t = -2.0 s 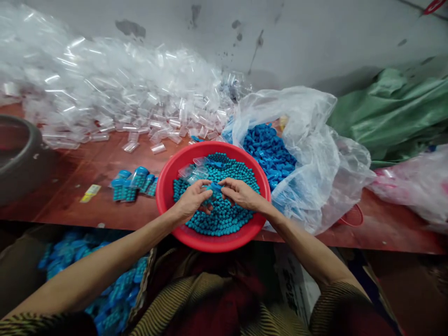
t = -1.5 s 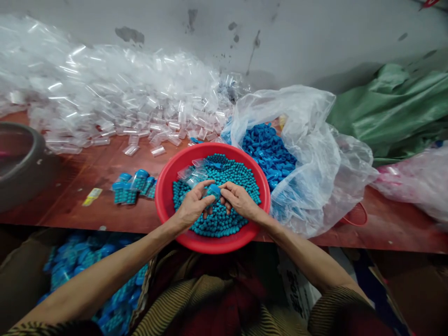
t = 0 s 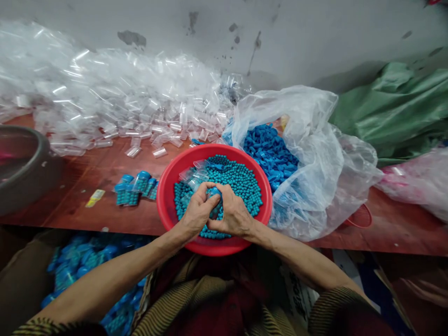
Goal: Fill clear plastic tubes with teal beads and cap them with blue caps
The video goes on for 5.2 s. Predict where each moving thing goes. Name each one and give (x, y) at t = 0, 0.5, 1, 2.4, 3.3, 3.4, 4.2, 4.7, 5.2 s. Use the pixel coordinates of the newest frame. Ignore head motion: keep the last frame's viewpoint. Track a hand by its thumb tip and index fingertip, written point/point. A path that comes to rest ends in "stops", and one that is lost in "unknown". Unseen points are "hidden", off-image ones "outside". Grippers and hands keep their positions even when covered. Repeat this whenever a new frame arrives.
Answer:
clear plastic tube of teal beads: (213, 199) (167, 176) (121, 164) stops
blue cap: (213, 190) (170, 164) (118, 160) stops
handful of blue caps: hidden hidden (271, 168) (236, 178) (241, 183) stops
clear plastic tube of teal beads: hidden hidden hidden (200, 181) (205, 194) (205, 196) (223, 196) (211, 194) (208, 195)
blue cap: hidden hidden hidden hidden hidden hidden (238, 183) (230, 170) (222, 171)
left hand: (223, 194)/(219, 190) (175, 167)/(172, 158) (178, 172)/(178, 164) (199, 186)/(198, 178) (212, 192)/(209, 188) (214, 193)/(209, 187) (234, 192)/(230, 191) (221, 194)/(215, 193) (217, 193)/(214, 189)
right hand: (206, 217)/(210, 182) (236, 178)/(236, 161) (262, 170)/(267, 157) (233, 183)/(223, 178) (208, 198)/(209, 198) (209, 197)/(211, 196) (239, 180)/(238, 178) (234, 174)/(225, 173) (225, 177)/(220, 176)

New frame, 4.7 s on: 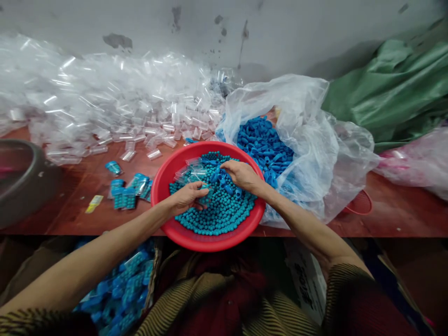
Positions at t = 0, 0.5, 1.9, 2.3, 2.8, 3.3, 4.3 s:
clear plastic tube of teal beads: (204, 192) (198, 193) (207, 202) (199, 200) (203, 198) (204, 199) (118, 182)
blue cap: (223, 167) (212, 169) (208, 196) (199, 190) (203, 191) (204, 191) (116, 172)
left hand: (214, 191)/(209, 190) (208, 190)/(207, 186) (216, 198)/(215, 192) (209, 192)/(205, 188) (213, 195)/(209, 183) (215, 192)/(210, 189) (130, 177)/(122, 165)
right hand: (226, 170)/(218, 170) (217, 174)/(213, 173) (211, 195)/(217, 199) (217, 189)/(216, 181) (202, 215)/(202, 186) (197, 215)/(202, 185) (207, 211)/(208, 208)

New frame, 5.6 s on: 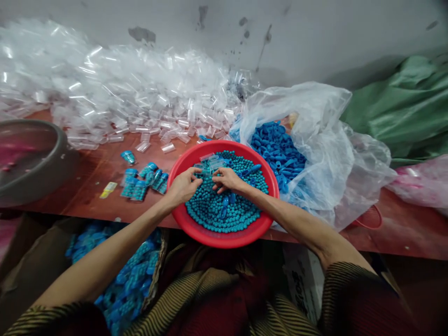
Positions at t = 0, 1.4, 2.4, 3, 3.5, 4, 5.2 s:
clear plastic tube of teal beads: (200, 175) (215, 189) (219, 191) (216, 190) (228, 192) (228, 192) (226, 198)
blue cap: hidden (230, 184) (224, 185) (231, 184) (249, 178) (233, 182) (229, 191)
left hand: (202, 181)/(203, 173) (221, 187)/(218, 183) (230, 193)/(226, 185) (225, 196)/(222, 191) (240, 188)/(234, 188) (237, 189)/(232, 186) (238, 192)/(232, 187)
right hand: (211, 181)/(211, 177) (227, 189)/(227, 191) (232, 190)/(225, 185) (237, 187)/(231, 187) (253, 183)/(247, 182) (240, 184)/(235, 183) (237, 196)/(230, 198)

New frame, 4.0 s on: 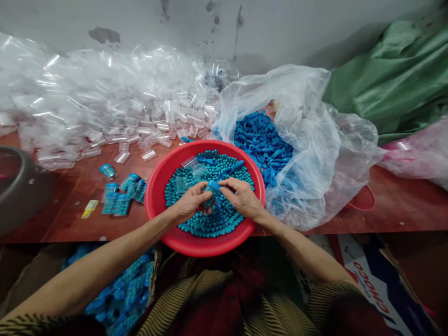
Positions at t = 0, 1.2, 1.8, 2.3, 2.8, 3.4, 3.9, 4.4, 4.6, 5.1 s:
blue cap: (214, 186) (210, 196) (210, 194) (208, 191) (209, 194) stops
left hand: (216, 193)/(214, 189) (216, 197)/(213, 191) stops
right hand: (221, 187)/(216, 186) (218, 200)/(212, 203) (215, 189)/(215, 180) (198, 221)/(203, 184) (213, 197)/(204, 190) (201, 221)/(206, 187) (202, 220)/(204, 189) (212, 195)/(206, 189) (209, 203)/(204, 191) (198, 222)/(205, 189)

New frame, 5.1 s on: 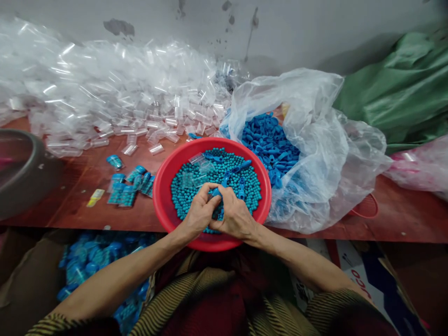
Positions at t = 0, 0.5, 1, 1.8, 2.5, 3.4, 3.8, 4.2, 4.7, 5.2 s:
clear plastic tube of teal beads: (215, 201) (207, 198) (182, 192) (146, 183) stops
blue cap: (215, 192) (210, 187) (138, 168) (148, 175) stops
clear plastic tube of teal beads: hidden hidden hidden hidden (219, 202) (210, 194) (223, 186) (205, 186) (198, 195) (202, 195)
blue cap: hidden hidden hidden hidden hidden hidden hidden hidden (211, 196) (207, 185)
left hand: (224, 196)/(221, 191) (213, 190)/(212, 183) (148, 166)/(142, 153) (198, 196)/(202, 183) (223, 202)/(222, 203) (219, 191)/(217, 191) (232, 182)/(229, 181) (209, 182)/(210, 179) (204, 190)/(203, 186) (207, 192)/(207, 185)
right hand: (205, 217)/(213, 185) (213, 209)/(217, 175) (215, 203)/(210, 197) (207, 194)/(204, 190) (230, 192)/(226, 187) (233, 190)/(228, 187) (239, 187)/(234, 184) (224, 198)/(222, 196) (214, 201)/(213, 203) (213, 191)/(204, 186)

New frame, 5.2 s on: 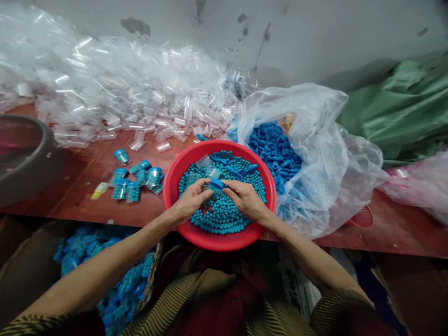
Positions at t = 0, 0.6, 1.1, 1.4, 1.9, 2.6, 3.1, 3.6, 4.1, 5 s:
clear plastic tube of teal beads: hidden hidden hidden hidden hidden hidden hidden hidden (233, 185) (223, 194)
left hand: (218, 191)/(216, 184) (221, 193)/(219, 183) (224, 193)/(219, 186) (223, 188)/(219, 181) (225, 193)/(223, 178) (211, 189)/(212, 181) (183, 171)/(184, 161) (228, 191)/(230, 193) (243, 188)/(233, 187) (234, 193)/(229, 190)
right hand: (223, 191)/(214, 186) (225, 194)/(218, 191) (225, 198)/(219, 200) (230, 190)/(223, 182) (210, 214)/(218, 175) (213, 207)/(216, 174) (230, 184)/(226, 181) (244, 185)/(238, 180) (250, 187)/(244, 186) (238, 187)/(227, 184)

